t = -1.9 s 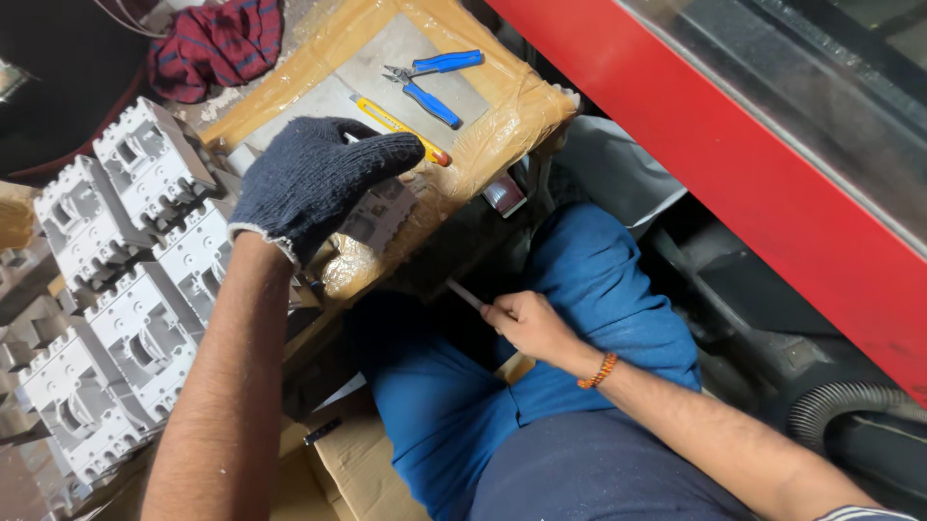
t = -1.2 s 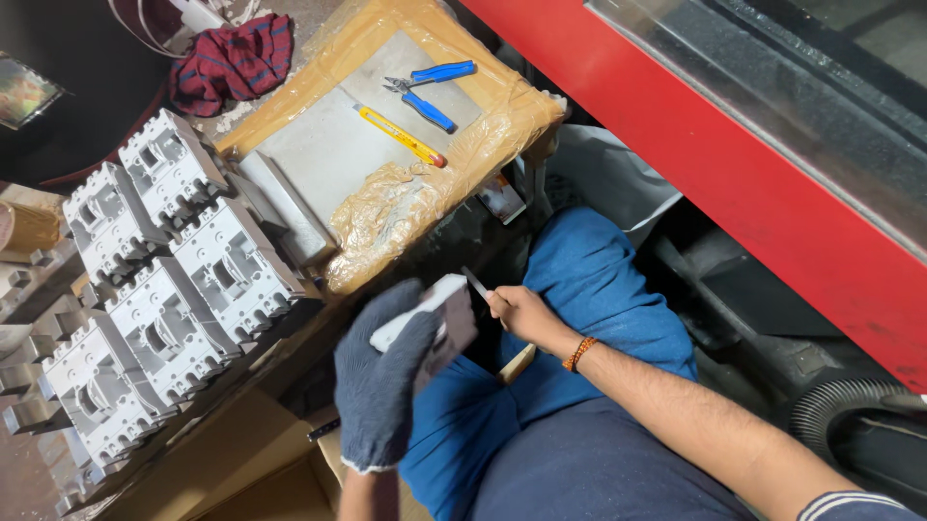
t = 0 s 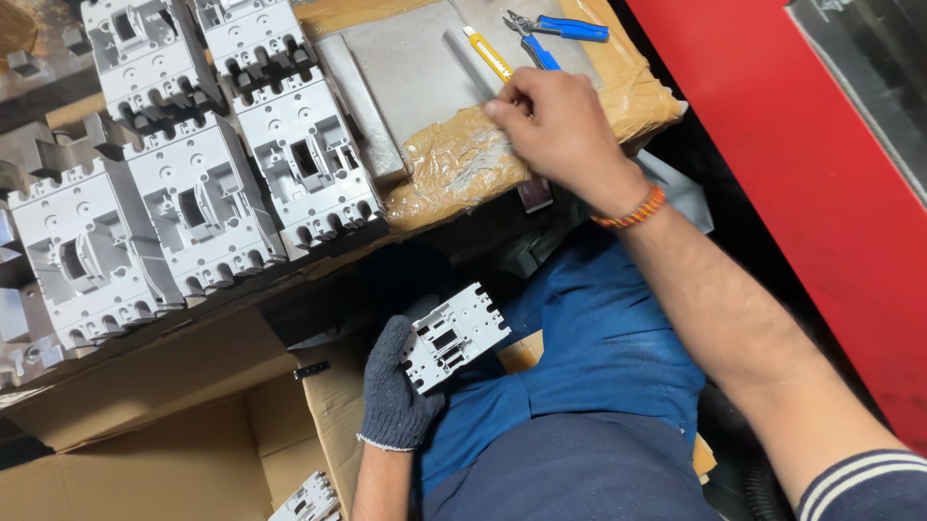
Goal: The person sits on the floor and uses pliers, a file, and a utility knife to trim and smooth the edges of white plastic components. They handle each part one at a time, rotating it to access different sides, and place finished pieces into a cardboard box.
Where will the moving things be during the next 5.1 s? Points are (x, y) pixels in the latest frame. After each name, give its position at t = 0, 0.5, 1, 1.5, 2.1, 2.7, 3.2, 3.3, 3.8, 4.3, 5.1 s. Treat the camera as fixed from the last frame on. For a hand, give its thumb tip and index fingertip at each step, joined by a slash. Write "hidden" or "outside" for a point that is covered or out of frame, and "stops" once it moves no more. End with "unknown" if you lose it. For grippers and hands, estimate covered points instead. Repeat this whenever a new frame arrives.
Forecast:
white plastic breaker housing: (453, 337) (466, 335) (465, 334) (490, 343) (487, 349) (437, 336) stops
flat metal file: (479, 81) (488, 127) stops
yellow utility knife: (491, 56) (493, 63) (589, 139) (580, 323) (572, 321) (554, 346) (547, 345) (546, 345) (543, 347) (552, 354) (541, 359)
left hand: (400, 325)/(413, 325) (412, 319)/(426, 320) (412, 316)/(433, 316) (427, 321)/(466, 311) (514, 374)/(500, 310) (425, 346)/(447, 304) (422, 347)/(447, 304) (422, 347)/(447, 304) (427, 352)/(457, 305) (425, 354)/(443, 306) (425, 354)/(437, 301)
right hand: (487, 106)/(505, 109) (494, 82)/(519, 78) (594, 161)/(599, 147) (559, 336)/(548, 333) (555, 328)/(544, 340) (535, 343)/(533, 326) (529, 344)/(532, 331) (527, 343)/(532, 331) (524, 345)/(526, 335) (531, 352)/(533, 336) (523, 359)/(525, 348)

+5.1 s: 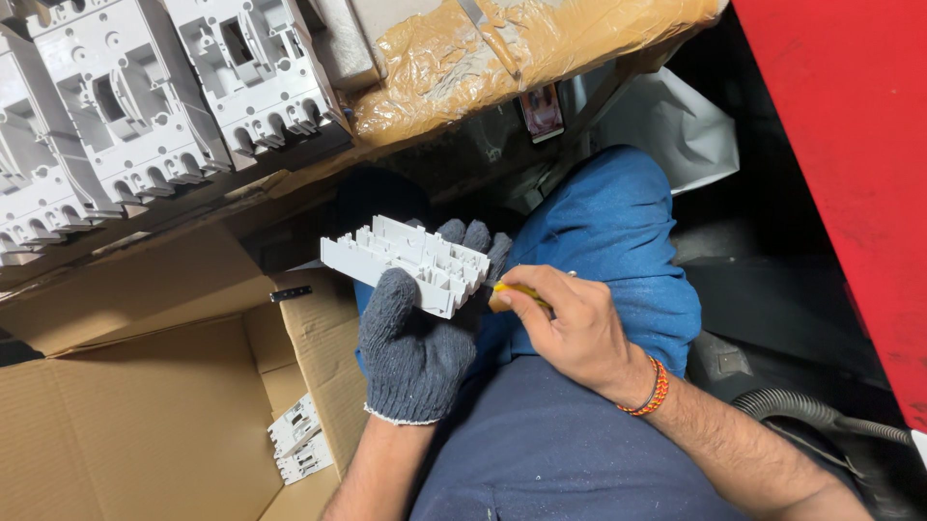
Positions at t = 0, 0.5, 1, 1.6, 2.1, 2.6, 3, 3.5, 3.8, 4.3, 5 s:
white plastic breaker housing: (407, 263) (409, 265) (408, 264) (401, 258) (418, 260) (424, 260) (420, 257) (420, 259) (413, 261) (468, 303) (518, 350)
yellow utility knife: (521, 292) (519, 284) (498, 300) (516, 327) (524, 307) (518, 314) (516, 334) (505, 322) (519, 327) (596, 266) (573, 274)
left hand: (395, 280)/(417, 227) (395, 282)/(428, 233) (399, 278)/(437, 232) (390, 267)/(418, 225) (419, 264)/(460, 233) (427, 266)/(464, 233) (441, 267)/(451, 233) (455, 275)/(445, 238) (462, 281)/(448, 242) (449, 301)/(477, 268) (515, 340)/(529, 320)
right hand: (505, 293)/(508, 281) (506, 281)/(508, 272) (493, 302)/(495, 290) (512, 333)/(506, 317) (501, 308)/(495, 297) (495, 316)/(492, 306) (485, 355)/(487, 334) (494, 322)/(493, 308) (511, 336)/(510, 321) (583, 262)/(566, 246) (566, 288)/(548, 261)

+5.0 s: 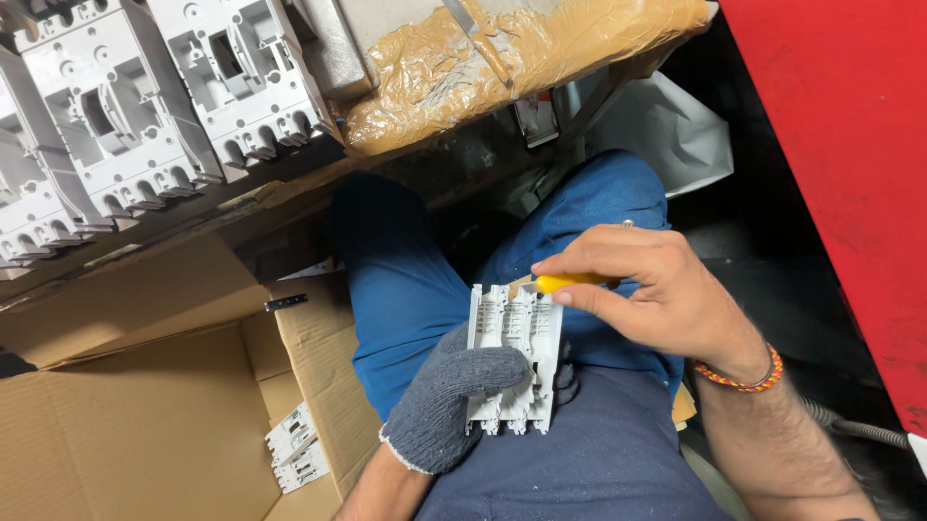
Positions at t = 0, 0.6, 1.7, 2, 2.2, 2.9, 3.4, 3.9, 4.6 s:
white plastic breaker housing: (514, 357) (518, 359) (512, 358) (506, 354) (505, 354) (510, 355) (460, 323) (462, 366) (477, 378)
yellow utility knife: (568, 282) (514, 303) (554, 287) (572, 243) (590, 253) (567, 288) (570, 304) (509, 343) (498, 351)
left hand: (511, 348)/(524, 327) (516, 362)/(529, 329) (512, 363)/(536, 319) (502, 351)/(535, 318) (500, 354)/(532, 317) (509, 346)/(521, 325) (412, 299)/(468, 278) (463, 323)/(483, 300) (490, 357)/(499, 328)
right hand: (560, 296)/(543, 269) (528, 312)/(503, 290) (572, 295)/(555, 282) (553, 247)/(550, 229) (554, 265)/(554, 250) (544, 300)/(544, 281) (555, 311)/(545, 295) (536, 351)/(511, 331) (529, 361)/(503, 346)

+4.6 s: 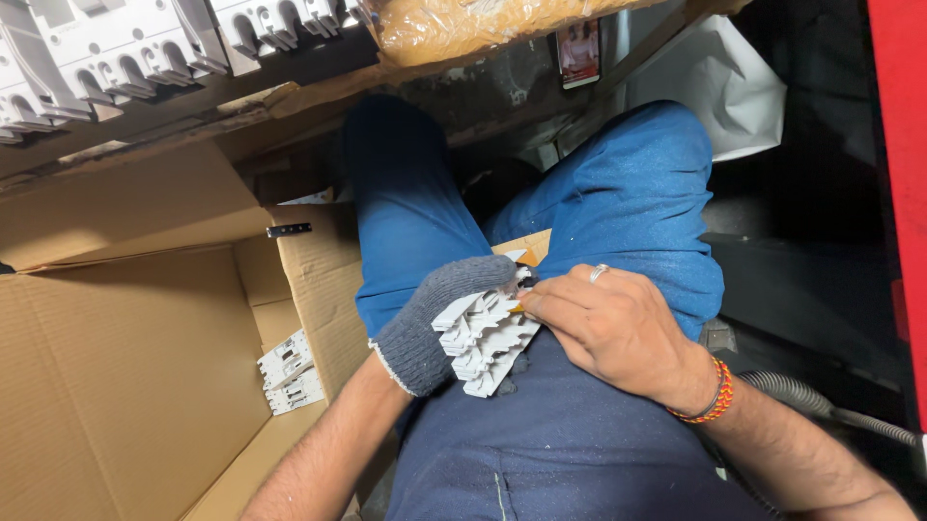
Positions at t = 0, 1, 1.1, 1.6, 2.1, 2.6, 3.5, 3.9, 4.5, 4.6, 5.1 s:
white plastic breaker housing: (488, 330) (473, 279) (464, 258) (424, 246) (423, 272) (429, 278) (414, 239) (421, 232) (437, 230) (456, 232) (528, 197)
yellow utility knife: (519, 307) (561, 263) (577, 272) (539, 300) (483, 284) (508, 304) (578, 223) outside outside stops
left hand: (505, 310)/(517, 282) (446, 249)/(481, 235) (434, 246)/(464, 219) (436, 262)/(452, 217) (466, 300)/(469, 276) (469, 301)/(469, 271) (357, 221)/(418, 187) (371, 202)/(434, 176) (390, 192)/(442, 177) (407, 191)/(444, 183) (500, 241)/(432, 187)
right hand: (550, 321)/(526, 303) (569, 279)/(562, 253) (572, 280)/(560, 245) (538, 314)/(530, 284) (512, 314)/(511, 286) (514, 322)/(508, 298) (584, 249)/(585, 214) (657, 23)/outside (533, 218)/(552, 142) (500, 292)/(512, 186) (581, 171)/(545, 155)

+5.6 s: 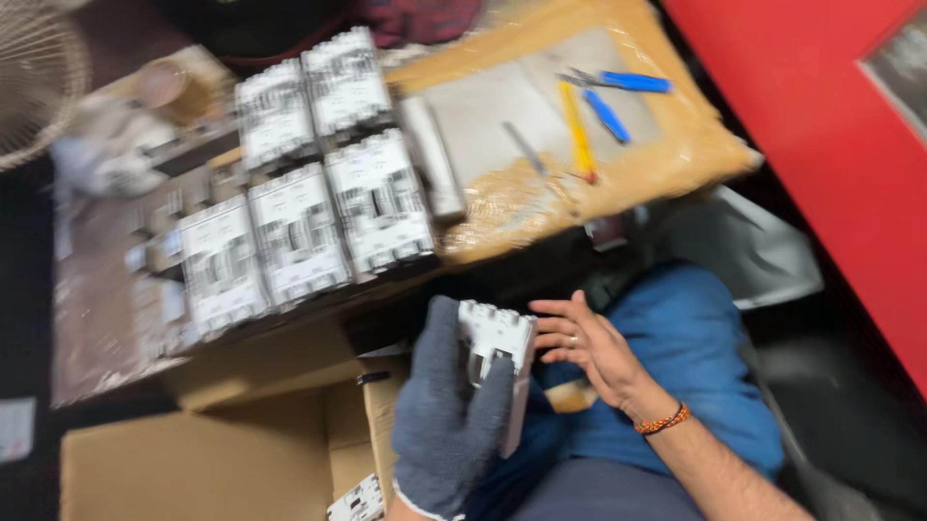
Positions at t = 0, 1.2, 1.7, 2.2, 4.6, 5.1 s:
white plastic breaker housing: (495, 365) (222, 112) (217, 128) (213, 144) stops
left hand: (503, 357)/(444, 296) (214, 122)/(210, 131) unknown
right hand: (577, 296)/(534, 308) (525, 313)/(525, 322) (525, 317)/(527, 327) (517, 315)/(519, 325) (550, 337)/(549, 327) (806, 439)/(773, 400)

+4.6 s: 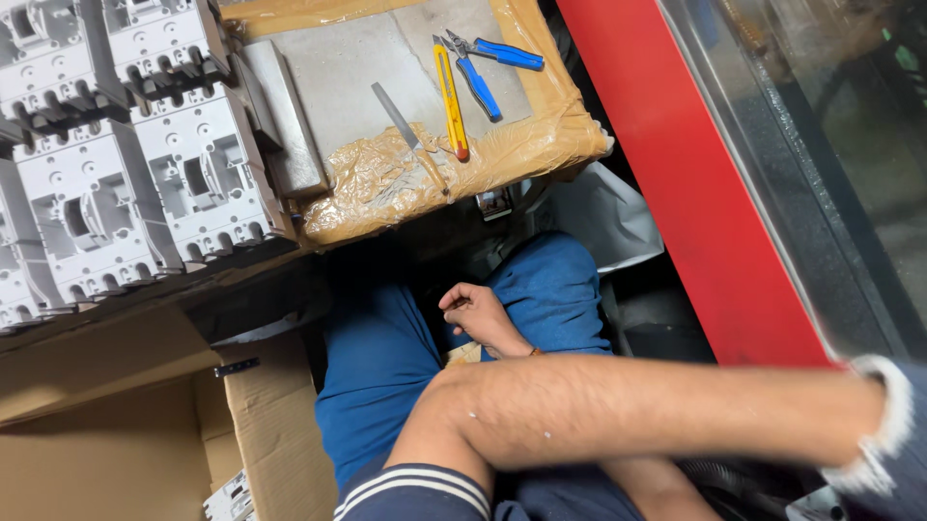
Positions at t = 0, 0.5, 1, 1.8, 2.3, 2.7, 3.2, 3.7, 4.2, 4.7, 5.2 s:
white plastic breaker housing: hidden hidden hidden hidden hidden hidden (634, 316) (628, 362) (556, 389) (401, 339) (376, 325)
red sliding machine door with window: hidden hidden outside outside (755, 26) (697, 60) (778, 112) (809, 226) (782, 239) stops
right hand: (432, 309)/(432, 299) (625, 398)/(605, 366) outside unknown

